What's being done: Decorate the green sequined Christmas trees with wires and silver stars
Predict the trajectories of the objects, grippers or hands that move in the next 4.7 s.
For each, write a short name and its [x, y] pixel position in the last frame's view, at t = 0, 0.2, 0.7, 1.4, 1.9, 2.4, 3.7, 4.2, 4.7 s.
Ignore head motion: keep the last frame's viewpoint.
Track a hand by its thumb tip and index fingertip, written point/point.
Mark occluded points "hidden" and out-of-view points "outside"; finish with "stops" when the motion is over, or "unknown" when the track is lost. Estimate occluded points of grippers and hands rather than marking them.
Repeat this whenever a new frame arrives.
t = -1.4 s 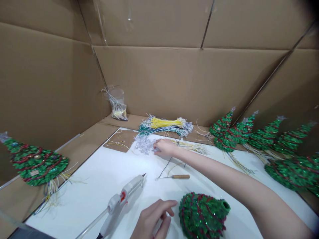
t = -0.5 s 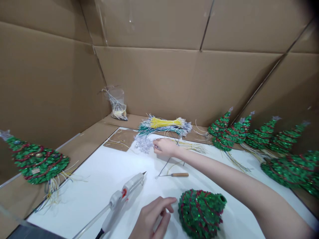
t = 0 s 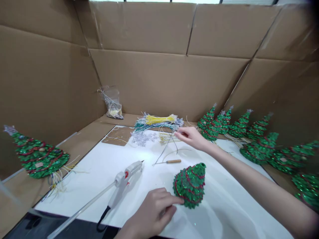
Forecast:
white hot glue gun: [126, 177] [126, 177] [126, 177] [126, 177] [126, 173] [125, 215] [131, 230] stops
small silver star: [175, 133] [201, 137] [238, 172] [197, 212] [193, 211] [189, 221] [192, 238] stops
left hand: [174, 207]/[185, 205] [176, 207]/[187, 198] [175, 206]/[183, 189] [110, 207]/[113, 201] [130, 186]/[126, 182] outside/[140, 221] outside outside outside
right hand: [175, 134]/[181, 140] [205, 139]/[202, 142] [246, 175]/[233, 174] [196, 216]/[191, 214] [192, 219]/[193, 223] [187, 236]/[196, 234] outside stops

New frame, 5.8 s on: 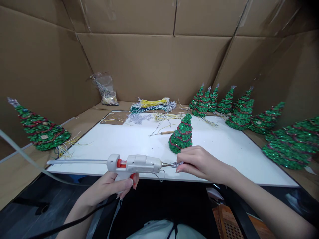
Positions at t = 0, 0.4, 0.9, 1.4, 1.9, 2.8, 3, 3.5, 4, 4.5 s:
white hot glue gun: [131, 166] [130, 166] [130, 166] [126, 165] [115, 140] stops
small silver star: [178, 164] [178, 164] [178, 163] [179, 157] [206, 123] [202, 123] [201, 123] [197, 120] [198, 121] [203, 122]
thin light wire: [163, 119] [163, 119] [163, 119] [163, 119] [163, 119] [163, 119] [163, 119] [163, 119] [162, 121] [167, 112]
left hand: [133, 180]/[134, 186] [132, 181]/[131, 189] [132, 181]/[138, 185] [128, 178]/[131, 185] [121, 145]/[120, 144] [106, 156]/[104, 150] [104, 167]/[101, 168] [156, 134]/[155, 134] [154, 132]/[152, 128] [170, 117]/[168, 117]
right hand: [175, 170]/[183, 172] [175, 170]/[184, 171] [175, 169]/[185, 170] [178, 159]/[188, 164] [210, 124]/[206, 134] [204, 122]/[202, 131] [203, 122]/[201, 131] [201, 117]/[198, 127] [201, 119]/[199, 128] [208, 121]/[203, 130]

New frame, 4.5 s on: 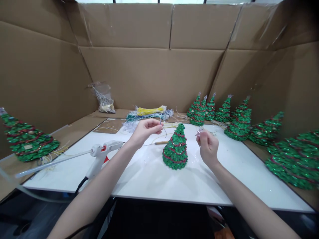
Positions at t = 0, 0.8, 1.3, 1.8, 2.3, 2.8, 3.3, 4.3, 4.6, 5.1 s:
small silver star: [198, 133] [183, 157] [183, 157] [184, 156] [185, 155] [184, 155] [184, 155] [181, 155] [181, 154] [184, 153]
thin light wire: [160, 121] [153, 131] [153, 133] [154, 133] [155, 134] [158, 135] [158, 135] [157, 134] [157, 134] [154, 136]
left hand: [163, 127]/[162, 127] [176, 145]/[171, 146] [178, 145]/[175, 146] [180, 147]/[177, 148] [182, 149]/[177, 149] [184, 151]/[178, 149] [184, 150]/[177, 149] [184, 147]/[175, 149] [183, 147]/[174, 148] [178, 145]/[173, 153]
right hand: [203, 132]/[198, 142] [185, 159]/[189, 168] [186, 157]/[191, 167] [187, 156]/[190, 167] [187, 155]/[188, 166] [188, 154]/[188, 166] [187, 153]/[187, 166] [182, 153]/[190, 165] [184, 151]/[189, 164] [187, 151]/[188, 162]

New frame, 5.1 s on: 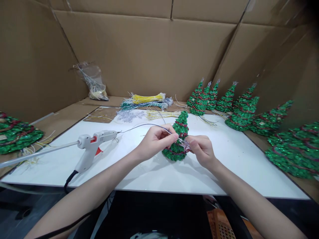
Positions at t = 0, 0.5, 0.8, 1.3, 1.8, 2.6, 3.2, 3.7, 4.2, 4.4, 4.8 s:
thin light wire: [152, 125] [152, 126] [152, 128] [152, 130] [152, 131] stops
left hand: [180, 136]/[174, 145] [181, 135]/[174, 146] [182, 138]/[176, 148] [182, 139]/[177, 147] [182, 140]/[178, 147] [182, 143]/[177, 153] stops
right hand: [190, 142]/[189, 154] [186, 144]/[191, 156] [186, 145]/[189, 157] [186, 145]/[189, 157] [185, 144]/[189, 156] [187, 149]/[185, 157] stops

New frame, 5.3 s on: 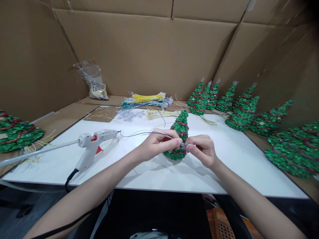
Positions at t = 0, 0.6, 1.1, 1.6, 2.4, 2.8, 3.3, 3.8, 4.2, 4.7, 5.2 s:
small silver star: [185, 145] [185, 145] [185, 146] [185, 145] [185, 143] [201, 132] [201, 120] hidden hidden hidden hidden
thin light wire: [153, 132] [153, 132] [153, 133] [153, 134] [152, 132] [160, 111] [150, 75] [171, 88] [188, 99] [196, 126] [203, 138]
green sequined Christmas tree: [178, 137] [178, 137] [178, 137] [178, 137] [178, 137] [178, 137] [178, 137] [178, 137] [180, 138] [184, 142] [187, 145]
left hand: [183, 142]/[178, 151] [183, 141]/[178, 150] [183, 142]/[179, 150] [183, 141]/[180, 149] [181, 137]/[178, 145] [158, 107]/[166, 109] [131, 50]/[149, 70] [186, 16]/[191, 45] [192, 86]/[182, 98] [201, 111]/[189, 119] [206, 126]/[196, 132]
right hand: [186, 146]/[187, 155] [186, 147]/[187, 155] [187, 146]/[187, 155] [187, 145]/[188, 154] [187, 143]/[190, 155] [206, 129]/[203, 144] [206, 112]/[199, 124] [190, 118]/[179, 116] [171, 130]/[174, 122] [173, 146]/[177, 136] [174, 152]/[177, 143]

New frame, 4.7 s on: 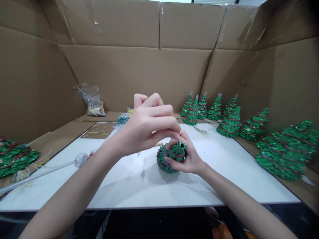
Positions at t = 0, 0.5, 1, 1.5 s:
thin light wire: [179, 141] [184, 152] [184, 153] [184, 156]
green sequined Christmas tree: [172, 155] [174, 159] [176, 161] [179, 162]
left hand: [182, 129]/[175, 135] [185, 142]/[179, 147] [179, 149]/[178, 156] [177, 154]/[170, 160]
right hand: [166, 159]/[168, 149] [167, 165]/[168, 156] stops

